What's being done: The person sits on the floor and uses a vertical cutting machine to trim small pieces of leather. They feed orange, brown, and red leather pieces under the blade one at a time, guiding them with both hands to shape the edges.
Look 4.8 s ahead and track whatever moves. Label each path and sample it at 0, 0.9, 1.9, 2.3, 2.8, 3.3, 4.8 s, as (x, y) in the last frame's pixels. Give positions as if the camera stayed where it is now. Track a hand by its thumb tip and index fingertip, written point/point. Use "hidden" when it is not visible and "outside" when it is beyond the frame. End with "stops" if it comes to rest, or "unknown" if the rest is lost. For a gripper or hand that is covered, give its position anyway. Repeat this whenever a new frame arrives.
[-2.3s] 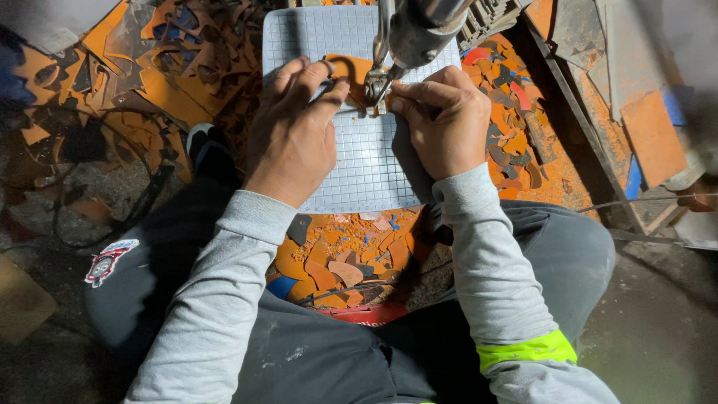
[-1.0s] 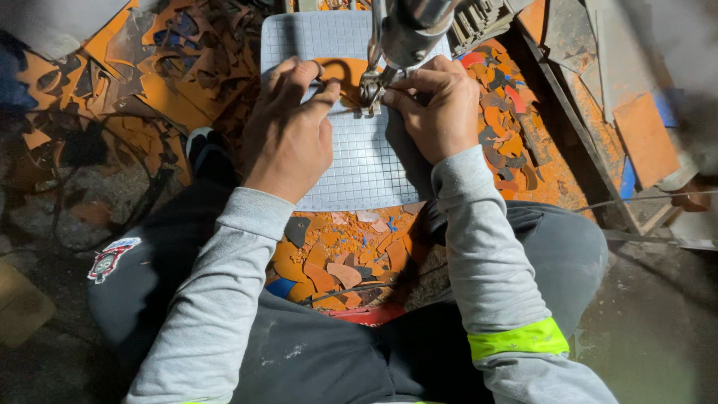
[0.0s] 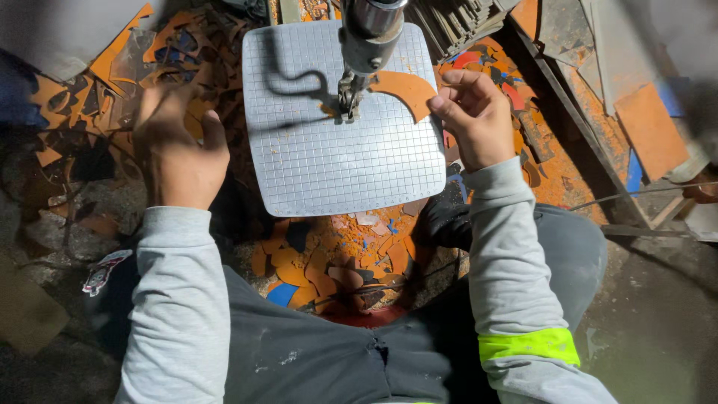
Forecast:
curved red leather piece: (346, 277) hidden (524, 50) hidden hidden hidden hidden
left hand: (203, 120)/(196, 98) (208, 117)/(198, 102) (188, 100)/(176, 77) (309, 155)/(307, 135) (350, 188)/(350, 167) (351, 183)/(350, 158) (354, 179)/(352, 154)
right hand: (437, 98)/(445, 87) (336, 281)/(360, 249) (533, 86)/(535, 76) (378, 206)/(375, 174) (382, 173)/(390, 142) (370, 167)/(381, 127) (372, 165)/(384, 126)

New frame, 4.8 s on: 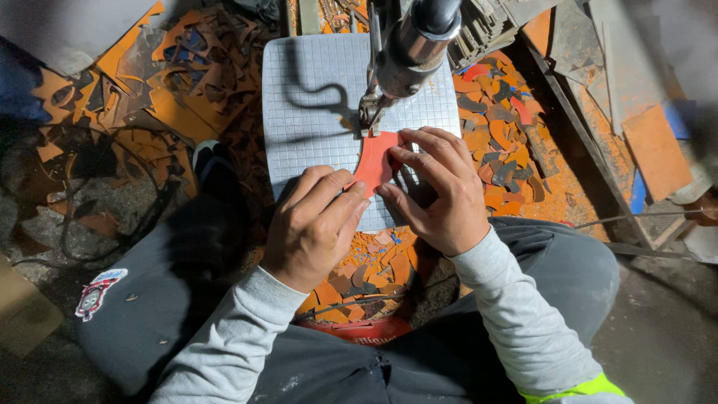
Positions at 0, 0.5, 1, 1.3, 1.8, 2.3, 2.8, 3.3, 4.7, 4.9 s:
curved red leather piece: (376, 160) (377, 159) (379, 158) (379, 157) (379, 154) (380, 152) (381, 148) (380, 146) stops
left hand: (364, 205)/(363, 180) (362, 203)/(359, 191) (345, 199)/(353, 189) (346, 199)/(353, 192) (345, 200)/(354, 188) (353, 193)/(356, 184) (358, 190)/(362, 183) (359, 188)/(362, 182) (362, 183)/(362, 175) (362, 183)/(362, 175)
right hand: (382, 190)/(397, 151) (387, 187)/(397, 153) (379, 199)/(399, 160) (380, 198)/(397, 156) (381, 193)/(396, 153) (382, 190)/(397, 150) (386, 185)/(397, 142) (384, 179)/(395, 138) (385, 168)/(391, 126) (385, 167)/(390, 125)

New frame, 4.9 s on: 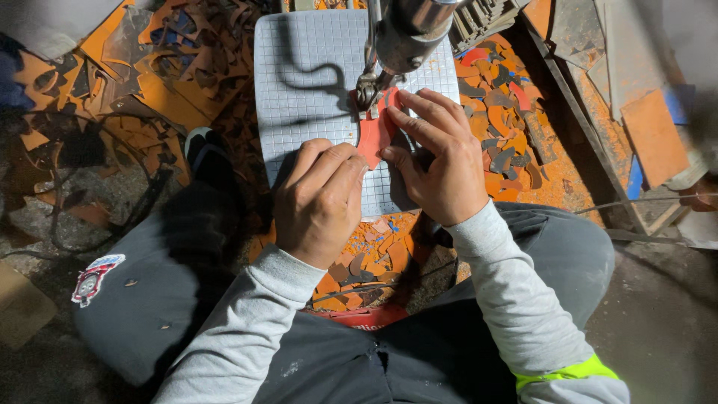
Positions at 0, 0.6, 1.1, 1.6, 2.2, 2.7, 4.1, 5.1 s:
curved red leather piece: (377, 126) (375, 121) (375, 115) (377, 108) (375, 106) (373, 102) (360, 86) (352, 80)
left hand: (361, 168)/(361, 161) (362, 164)/(363, 155) (344, 145)/(348, 124) (325, 126)/(345, 89) (328, 129)/(344, 91) (325, 128)/(343, 88) (327, 129)/(342, 94) (323, 130)/(338, 94)
right hand: (384, 153)/(389, 109) (383, 171)/(389, 130) (375, 166)/(389, 125) (378, 158)/(389, 119) (382, 152)/(386, 123) (380, 148)/(387, 120) (385, 134)/(386, 116) (387, 125)/(391, 103)

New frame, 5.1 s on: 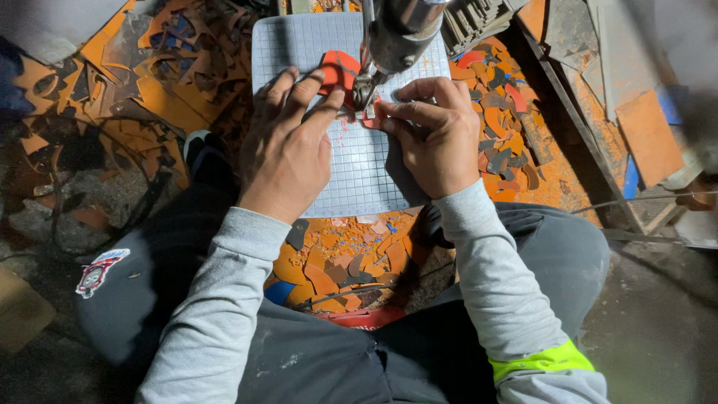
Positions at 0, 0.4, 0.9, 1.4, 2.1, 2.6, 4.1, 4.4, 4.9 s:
curved red leather piece: (349, 81) (343, 80) (341, 79) (338, 77) (335, 71) (429, 115) (470, 112) stops
left hand: (321, 130)/(336, 94) (323, 135)/(332, 91) (324, 135)/(331, 92) (321, 130)/(328, 92) (278, 112)/(280, 96) (255, 110)/(249, 91) (215, 111)/(197, 86) (220, 108)/(201, 84) (227, 109)/(216, 85)
right hand: (383, 124)/(386, 102) (386, 118)/(387, 97) (384, 115)/(388, 96) (385, 113)/(386, 93) (384, 104)/(385, 89) (444, 131)/(461, 121) (339, 204)/(342, 205) (333, 209)/(335, 212) (386, 261)/(373, 244)

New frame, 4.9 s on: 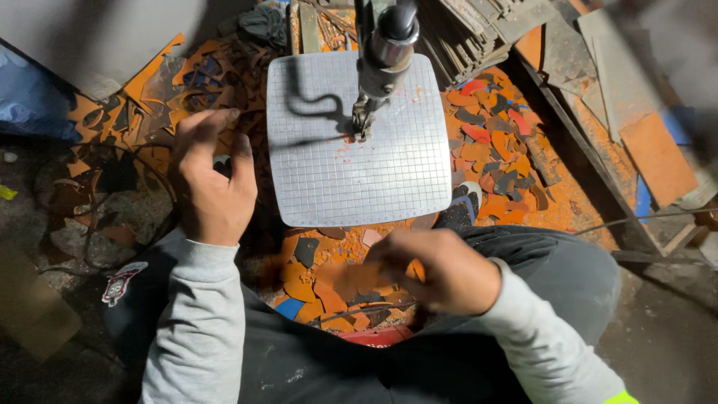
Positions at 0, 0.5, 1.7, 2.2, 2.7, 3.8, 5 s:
brown leather piece: (357, 277) (378, 194) (378, 197) (380, 195) (376, 188) (362, 167) (361, 165)
left hand: (242, 138)/(232, 118) (357, 205)/(352, 186) (359, 210)/(349, 192) (349, 200)/(351, 186) (357, 220)/(356, 195) (346, 200)/(342, 182) (348, 199)/(344, 184)
right hand: (386, 277)/(373, 260) (409, 239)/(399, 213) (325, 253)/(301, 239) (415, 214)/(408, 188) (384, 224)/(384, 195) (366, 203)/(377, 158) (366, 199)/(374, 157)

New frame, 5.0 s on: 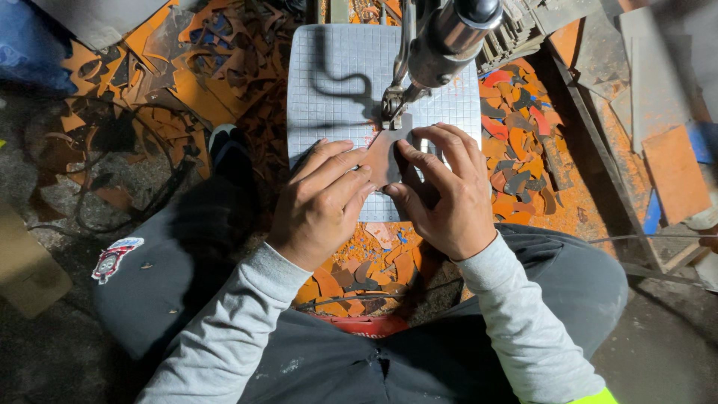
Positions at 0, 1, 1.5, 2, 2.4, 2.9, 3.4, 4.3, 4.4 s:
brown leather piece: (388, 151) (390, 149) (390, 146) (390, 143) (391, 140) (390, 138) (392, 136) (393, 130) (394, 130)
left hand: (369, 188)/(367, 171) (367, 180)/(369, 167) (372, 179)/(370, 167) (376, 177)/(372, 166) (382, 173)/(374, 168) (381, 171)/(375, 166) (386, 168)/(378, 163) (374, 125)/(366, 68) (373, 121)/(364, 59)
right hand: (388, 189)/(403, 144) (389, 189)/(409, 158) (395, 185)/(409, 154) (396, 184)/(409, 150) (404, 178)/(407, 158) (396, 177)/(408, 158) (400, 170)/(411, 150) (406, 166)/(413, 145) (404, 165)/(413, 146)

